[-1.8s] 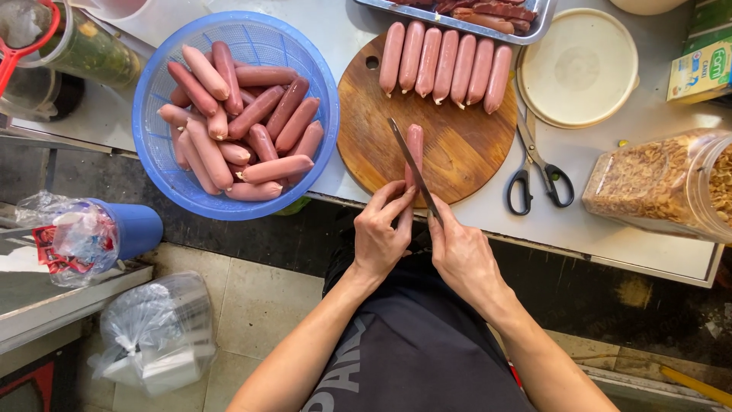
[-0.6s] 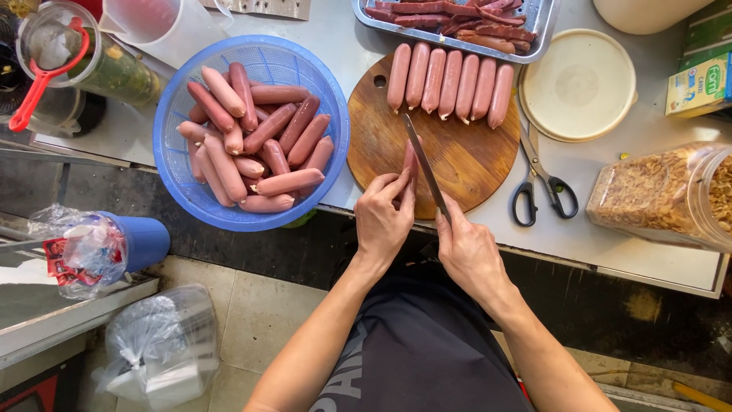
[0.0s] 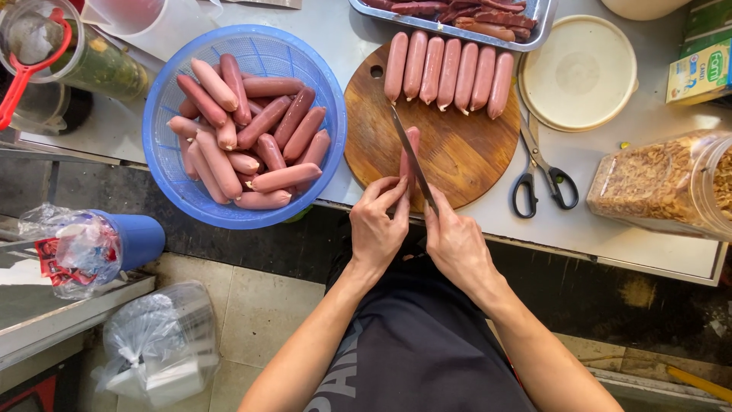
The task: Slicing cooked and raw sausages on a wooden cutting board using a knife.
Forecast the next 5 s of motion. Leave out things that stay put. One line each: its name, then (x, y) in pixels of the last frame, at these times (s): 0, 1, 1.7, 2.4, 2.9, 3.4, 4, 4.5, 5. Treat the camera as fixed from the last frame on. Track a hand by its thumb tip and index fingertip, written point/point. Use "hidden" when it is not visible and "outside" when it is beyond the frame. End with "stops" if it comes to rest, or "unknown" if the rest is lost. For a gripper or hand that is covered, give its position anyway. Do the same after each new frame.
long kitchen knife: (413, 158) (467, 147) (476, 157) (472, 161) (438, 166) (419, 165) (420, 161) (434, 155) (421, 143)
dark pink sausage: (409, 158) (416, 152) (376, 72) (385, 65) stops
pale pink sausage: (214, 84) (214, 84) (214, 84) (307, 94) (424, 166) (417, 164) (418, 156) stops
left hand: (406, 193)/(405, 177) (417, 164)/(404, 152) (366, 72)/(355, 76) (316, 110)/(302, 94) (425, 180)/(424, 165) (413, 196)/(413, 180) (416, 196)/(418, 179) (422, 177)/(408, 173) (418, 189)/(418, 175)
right hand: (429, 208)/(428, 179) (466, 205)/(469, 187) (475, 206)/(478, 192) (471, 210)/(475, 187) (452, 218)/(454, 193) (438, 215)/(438, 186) (440, 215)/(439, 185) (448, 209)/(450, 184) (439, 198)/(439, 170)

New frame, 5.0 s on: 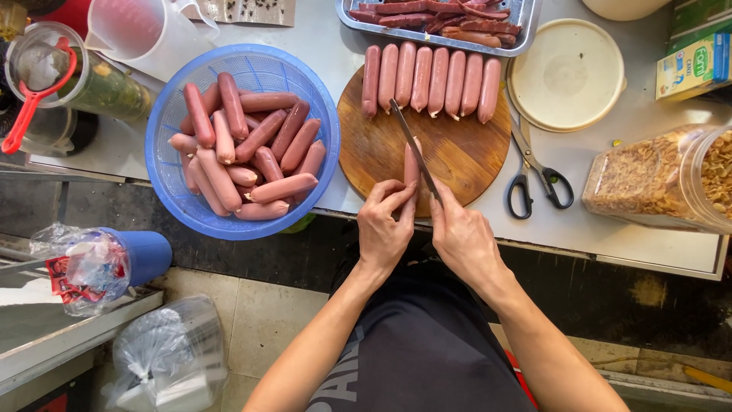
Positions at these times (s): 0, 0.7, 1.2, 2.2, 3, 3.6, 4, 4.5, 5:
long kitchen knife: (415, 151) (412, 169) (483, 148) (446, 163) (430, 165) (424, 179) (447, 152) (442, 160) (419, 151)
pale pink sausage: (412, 167) (416, 160) (390, 77) (378, 69) stops
dark pink sausage: (231, 105) (231, 105) (231, 105) (410, 164) (423, 163) (424, 158) (422, 162) (423, 162) (413, 165)
left hand: (414, 196)/(414, 183) (411, 200)/(410, 186) (397, 99)/(382, 90) (409, 173)/(400, 153) (420, 192)/(421, 177) (418, 205)/(419, 188) (431, 192)/(427, 183) (427, 181)/(418, 171) (417, 197)/(416, 182)
right hand: (435, 205)/(434, 176) (435, 220)/(433, 191) (486, 203)/(491, 183) (456, 211)/(459, 188) (444, 213)/(444, 185) (441, 231)/(442, 203) (458, 210)/(460, 186) (455, 212)/(457, 187) (439, 205)/(437, 175)

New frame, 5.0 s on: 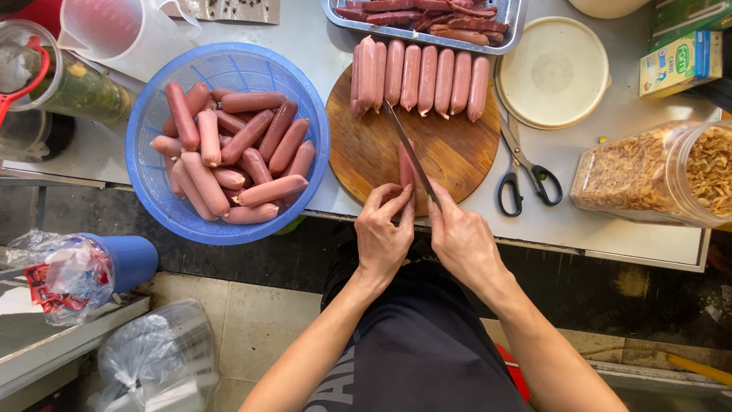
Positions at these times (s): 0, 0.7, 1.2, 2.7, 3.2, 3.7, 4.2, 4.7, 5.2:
long kitchen knife: (412, 153) (411, 184) (479, 153) (436, 170) (417, 155) (419, 171) (439, 161) (436, 162) (420, 157)
dark pink sausage: (406, 168) (410, 166) (411, 145) (391, 60) stops
pink sausage with ragged tip: (247, 136) (247, 136) (247, 136) (408, 163) (409, 162) stops
left hand: (411, 200)/(409, 185) (408, 214)/(410, 196) (418, 155)/(403, 146) (414, 179)/(407, 164) (410, 195)/(409, 179) (409, 209)/(410, 190) (424, 192)/(416, 176) (418, 187)/(409, 175) (413, 198)/(412, 182)
right hand: (432, 208)/(431, 178) (435, 237)/(433, 204) (482, 213)/(484, 191) (448, 221)/(450, 195) (434, 210)/(433, 179) (436, 224)/(433, 191) (450, 215)/(450, 190) (448, 214)/(449, 188) (438, 210)/(436, 183)

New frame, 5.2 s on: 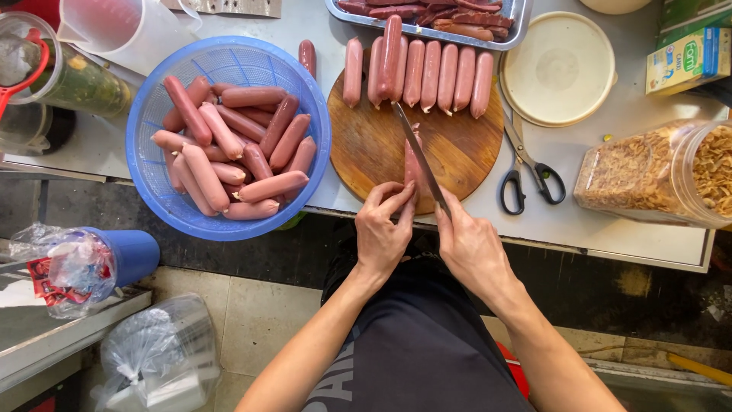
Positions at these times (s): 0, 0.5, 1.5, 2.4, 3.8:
long kitchen knife: (420, 157) (419, 180) (499, 159) (514, 164) (446, 181)
dark pink sausage: (307, 58) (307, 58) (307, 58) (427, 43) (428, 65)
pink sausage with ragged tip: (412, 159) (415, 157) (411, 70) stops
left hand: (413, 198)/(412, 182) (410, 209)/(413, 190) (381, 46)/(367, 42) (429, 54)/(417, 55) (433, 184)/(434, 171)
right hand: (438, 211)/(436, 183) (439, 229)/(437, 202) (495, 211)/(496, 209) (504, 215)/(505, 214) (465, 231)/(466, 202)

